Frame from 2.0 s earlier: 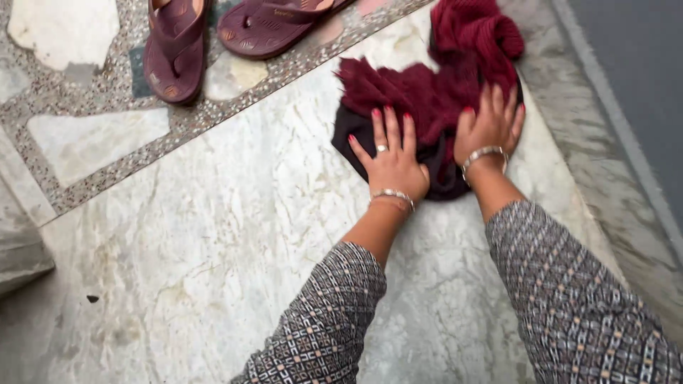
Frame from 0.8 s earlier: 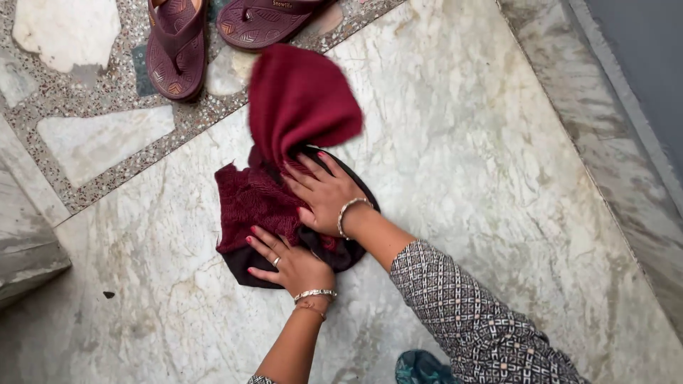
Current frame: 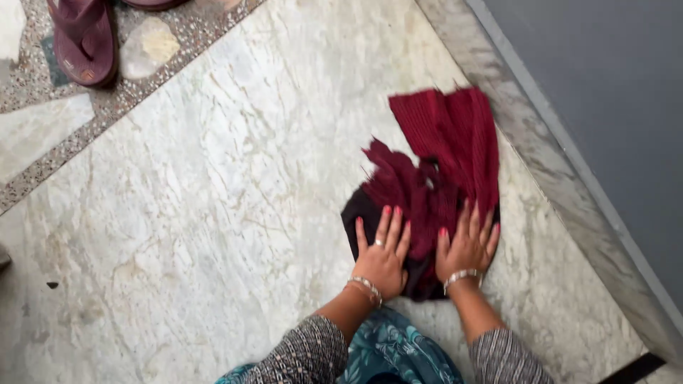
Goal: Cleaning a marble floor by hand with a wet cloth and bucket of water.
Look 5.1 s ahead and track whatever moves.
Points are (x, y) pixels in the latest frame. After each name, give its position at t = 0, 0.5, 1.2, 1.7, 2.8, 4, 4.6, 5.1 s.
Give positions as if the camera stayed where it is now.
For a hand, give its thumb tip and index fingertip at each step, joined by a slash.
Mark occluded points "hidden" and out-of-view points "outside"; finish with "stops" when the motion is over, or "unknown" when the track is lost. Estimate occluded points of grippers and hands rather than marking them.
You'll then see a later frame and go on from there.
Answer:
maroon and black cleaning cloth: (427, 192) (442, 231) (432, 263) (547, 367) (404, 370) outside outside outside
left hand: (402, 264)/(401, 219) (405, 305)/(414, 264) (407, 294)/(416, 261) outside/(527, 381) outside outside outside outside
right hand: (439, 227)/(466, 199) (438, 264)/(469, 245) (453, 260)/(493, 237) (573, 375)/(625, 374) outside/(393, 361) outside/(533, 368) outside outside

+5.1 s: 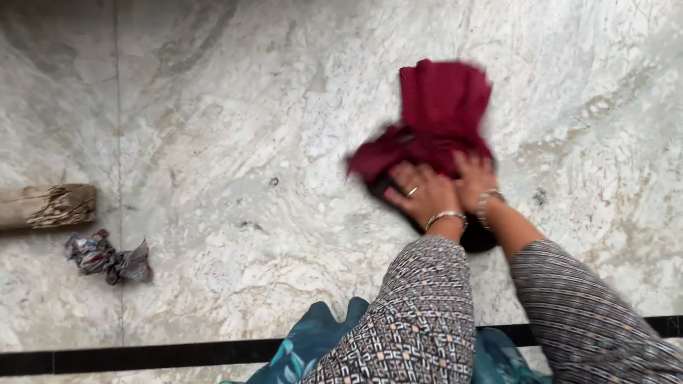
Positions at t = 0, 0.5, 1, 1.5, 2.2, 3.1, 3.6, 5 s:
maroon and black cleaning cloth: (432, 149) (547, 170) (245, 123) (416, 9) (625, 146) outside (505, 2) (256, 21)
left hand: (440, 176)/(418, 168) (511, 184)/(508, 158) (279, 157)/(251, 160) (439, 53)/(404, 47) (575, 160)/(581, 137) (464, 30)/(443, 20) (492, 45)/(477, 33) (233, 85)/(230, 59)
right hand: (453, 183)/(458, 153) (539, 186)/(563, 186) (281, 135)/(263, 118) outside (663, 158)/outside outside outside (262, 53)/(260, 27)

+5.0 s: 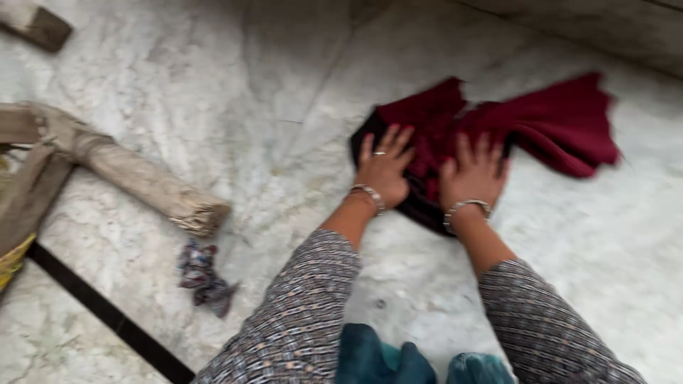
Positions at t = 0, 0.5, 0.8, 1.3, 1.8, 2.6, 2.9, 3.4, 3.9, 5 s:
maroon and black cleaning cloth: (464, 133) (225, 95) (235, 57) (274, 49) (472, 115) (330, 109) (206, 122) (284, 61) (607, 212) (477, 224)
left hand: (400, 182)/(412, 153) (240, 124)/(213, 112) (232, 69)/(215, 49) (279, 89)/(266, 65) (444, 181)/(450, 156) (293, 146)/(285, 115) (239, 150)/(222, 149) (294, 99)/(282, 86) (540, 241)/(558, 223) (530, 292)/(500, 279)
right hand: (449, 163)/(462, 136) (253, 101)/(234, 87) (241, 35)/(253, 33) (301, 38)/(302, 22) (524, 127)/(540, 111) (346, 116)/(354, 92) (237, 128)/(212, 122) (326, 46)/(321, 25) (634, 258)/(660, 245) (506, 217)/(492, 199)

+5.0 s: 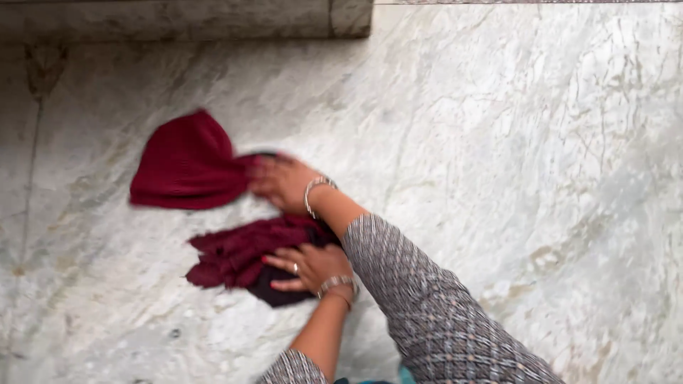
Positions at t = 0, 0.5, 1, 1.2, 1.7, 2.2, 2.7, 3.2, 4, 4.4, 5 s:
maroon and black cleaning cloth: (251, 219) (436, 125) (620, 234) (609, 270) (299, 267) outside outside outside (88, 375) (132, 375) outside
crumpled grey, red and white scrap: outside outside outside outside outside outside outside (66, 381) (188, 334) (307, 286) (307, 286)
crumpled dark grey scrap: outside outside outside outside outside outside outside outside (59, 302) (79, 256) (79, 256)
left hand: (327, 249)/(305, 252) (466, 187)/(441, 159) (573, 281)/(579, 258) (533, 315)/(547, 289) (266, 340)/(275, 306) outside outside outside outside outside outside
right hand: (269, 199)/(253, 190) (482, 110)/(483, 85) (665, 254)/outside (621, 285)/(645, 275) (315, 295)/(310, 257) outside outside outside (146, 372)/(135, 339) outside/(172, 355) outside

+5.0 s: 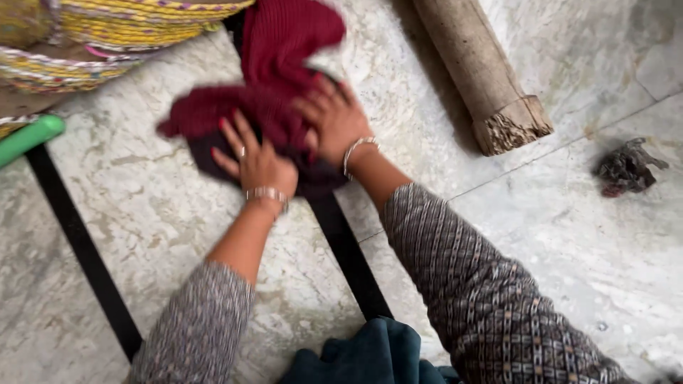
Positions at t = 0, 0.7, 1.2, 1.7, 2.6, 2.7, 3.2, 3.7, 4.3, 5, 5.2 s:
maroon and black cleaning cloth: (272, 107) (424, 165) (446, 189) outside outside outside outside outside outside (143, 209) (69, 212)
left hand: (283, 160)/(267, 128) (400, 237)/(419, 194) (394, 229)/(414, 186) outside outside outside outside outside outside (114, 278)/(126, 242) (86, 276)/(74, 239)
right hand: (312, 140)/(298, 103) (445, 227)/(457, 191) (467, 260)/(480, 225) outside outside outside outside outside outside (151, 252)/(149, 209) (100, 245)/(80, 208)

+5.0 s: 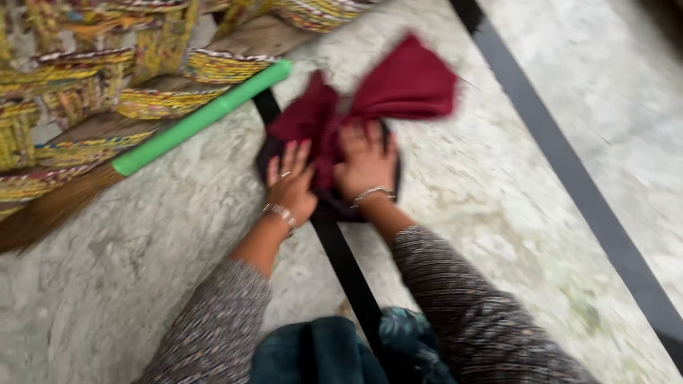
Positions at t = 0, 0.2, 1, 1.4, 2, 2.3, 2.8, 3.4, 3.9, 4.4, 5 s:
maroon and black cleaning cloth: (341, 128) (283, 131) (508, 162) (495, 166) (536, 227) outside outside outside outside outside outside
left hand: (308, 193)/(317, 163) (285, 192)/(277, 159) (451, 197)/(479, 161) (429, 207)/(459, 175) (480, 256)/(510, 224) outside outside outside outside outside outside
right hand: (343, 168)/(347, 127) (305, 160)/(293, 126) (514, 208)/(546, 184) (485, 213)/(518, 187) (548, 280)/(578, 257) outside outside outside outside outside outside

